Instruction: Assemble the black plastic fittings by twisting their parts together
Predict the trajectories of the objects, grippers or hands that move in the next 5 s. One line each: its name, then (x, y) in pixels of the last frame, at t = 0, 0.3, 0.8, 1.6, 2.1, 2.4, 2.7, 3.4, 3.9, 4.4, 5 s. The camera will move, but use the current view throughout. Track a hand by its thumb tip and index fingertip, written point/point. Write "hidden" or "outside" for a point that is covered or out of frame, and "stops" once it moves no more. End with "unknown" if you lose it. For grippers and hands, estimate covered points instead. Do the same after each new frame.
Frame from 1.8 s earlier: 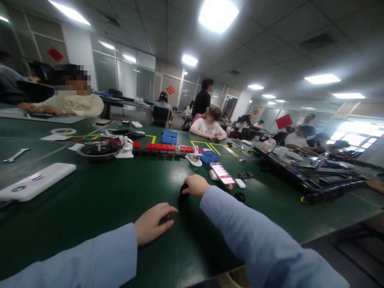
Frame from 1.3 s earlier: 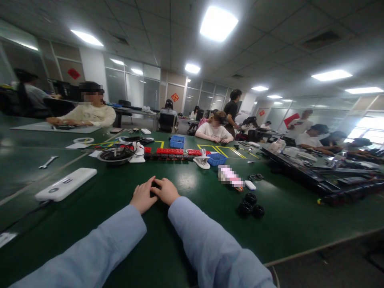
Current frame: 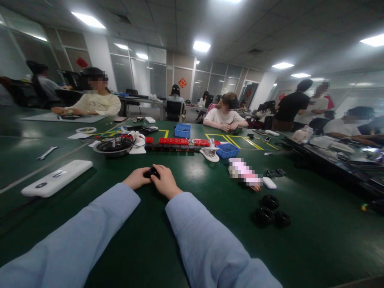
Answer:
black round plastic fitting: (151, 173) (151, 172) (153, 172) (154, 170) (137, 163) (134, 161) (133, 161) (142, 163) (167, 165) stops
black round plastic fitting: (269, 202) (269, 202) (269, 202) (269, 202) (269, 202) (269, 202) (263, 196) (173, 172) (176, 164) (180, 164) (180, 164)
left hand: (154, 179)/(156, 173) (155, 179)/(155, 173) (155, 179)/(154, 176) (155, 179)/(155, 173) (145, 165)/(135, 162) (142, 162)/(129, 162) (141, 161)/(130, 162) (148, 165)/(141, 162) (171, 166)/(165, 165) (172, 167)/(166, 164) (168, 162)/(159, 154)
right hand: (152, 175)/(153, 164) (152, 177)/(153, 165) (152, 177)/(152, 166) (151, 175)/(154, 167) (160, 170)/(167, 164) (262, 188)/(266, 187) (259, 199)/(259, 195) (171, 175)/(175, 173) (175, 164)/(178, 158) (178, 165)/(183, 156) (179, 176)/(182, 170)

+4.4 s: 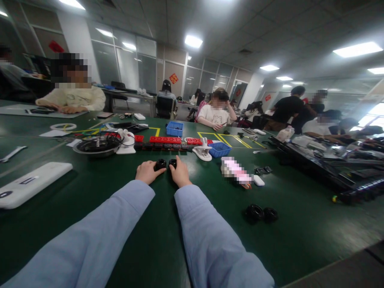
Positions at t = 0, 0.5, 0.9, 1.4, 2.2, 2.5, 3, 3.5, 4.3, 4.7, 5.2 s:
black round plastic fitting: (254, 213) (254, 213) (253, 212) (252, 212) (182, 212) (162, 193) (162, 175) (159, 174) (156, 172) (158, 171) (158, 174)
left hand: (165, 168)/(158, 165) (161, 163)/(151, 154) (161, 166)/(151, 156) (161, 171)/(152, 160) (162, 171)/(154, 162) (159, 169)/(153, 161) (157, 167)/(151, 160) (162, 172)/(159, 167) (163, 171)/(157, 167) (162, 169)/(154, 165) (156, 166)/(151, 163)
right hand: (170, 166)/(176, 156) (172, 178)/(175, 171) (234, 207)/(241, 196) (251, 212)/(260, 200) (178, 223)/(178, 207) (156, 202)/(157, 188) (157, 180)/(161, 166) (157, 182)/(164, 163) (159, 198)/(170, 171) (236, 210)/(231, 195) (269, 212)/(268, 205)

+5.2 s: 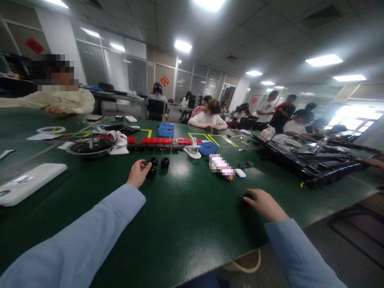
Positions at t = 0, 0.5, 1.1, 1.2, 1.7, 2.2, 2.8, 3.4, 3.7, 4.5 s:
black round plastic fitting: (247, 198) (238, 206) (235, 210) (233, 211) (195, 210) (168, 193) (164, 176) (164, 170) stops
left hand: (149, 163)/(145, 161) (150, 163)/(146, 161) (150, 162)/(146, 161) (150, 163)/(146, 161) (150, 163)/(146, 161) (150, 163)/(147, 162) (150, 163)/(148, 162) (150, 163)/(148, 162) (147, 160)/(146, 166) (151, 154)/(143, 148)
right hand: (245, 196)/(245, 191) (239, 206)/(234, 200) (236, 211)/(230, 205) (235, 213)/(228, 206) (195, 215)/(190, 206) (165, 196)/(164, 188) (161, 179)/(160, 173) (162, 171)/(162, 166) stops

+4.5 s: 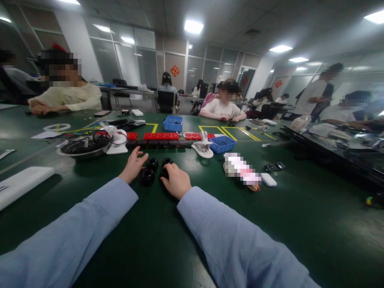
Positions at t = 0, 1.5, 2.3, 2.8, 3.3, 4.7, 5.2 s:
black round plastic fitting: (152, 164) (152, 164) (142, 161) (118, 176) (125, 204) (159, 227) (157, 229)
left hand: (148, 154)/(141, 147) (160, 160)/(158, 160) (149, 158)/(148, 158) (126, 172)/(125, 173) (134, 201)/(133, 199) (164, 242)/(160, 225) (159, 237)/(157, 229)
right hand: (162, 179)/(163, 169) (162, 178)/(163, 168) (167, 168)/(171, 161) (178, 166)/(180, 161) (183, 177)/(183, 172) (145, 236)/(154, 221) (143, 241)/(161, 223)

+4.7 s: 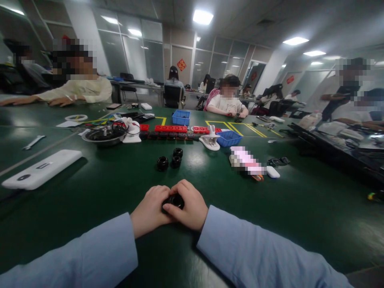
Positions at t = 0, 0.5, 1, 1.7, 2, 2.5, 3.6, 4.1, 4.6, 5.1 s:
black round plastic fitting: (174, 202) (172, 204) (172, 203) (172, 202) (172, 203) (170, 196) (181, 196) (179, 200) (176, 204) (176, 205)
left hand: (177, 215)/(174, 202) (173, 211)/(171, 205) (174, 212)/(172, 204) (174, 212)/(171, 205) (175, 211)/(172, 205) (175, 195)/(175, 184) (182, 208)/(183, 197) (183, 216)/(181, 201) (178, 217)/(182, 198) (180, 223)/(184, 202)
right hand: (164, 207)/(170, 196) (162, 211)/(175, 200) (161, 211)/(175, 199) (162, 209)/(175, 199) (164, 208)/(175, 199) (175, 183)/(174, 190) (179, 192)/(186, 191) (171, 203)/(182, 194) (173, 212)/(175, 196) (181, 217)/(169, 208)

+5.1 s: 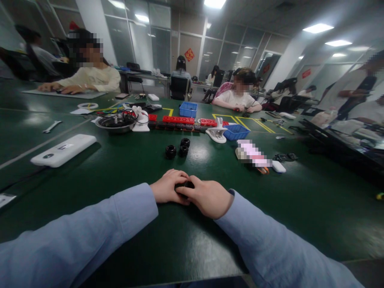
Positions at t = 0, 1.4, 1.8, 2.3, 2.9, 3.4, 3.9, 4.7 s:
left hand: (188, 205)/(191, 188) (188, 196)/(186, 183) (188, 196)/(185, 184) (189, 197)/(187, 184) (189, 197)/(187, 181) (186, 195)/(186, 181) (186, 195)/(186, 180) (186, 196)/(185, 183)
right hand: (189, 199)/(178, 191) (179, 183)/(187, 178) (182, 187)/(182, 179) (191, 189)/(176, 184) (189, 184)/(183, 166) (178, 190)/(187, 178) (186, 193)/(181, 181) (189, 195)/(183, 196)

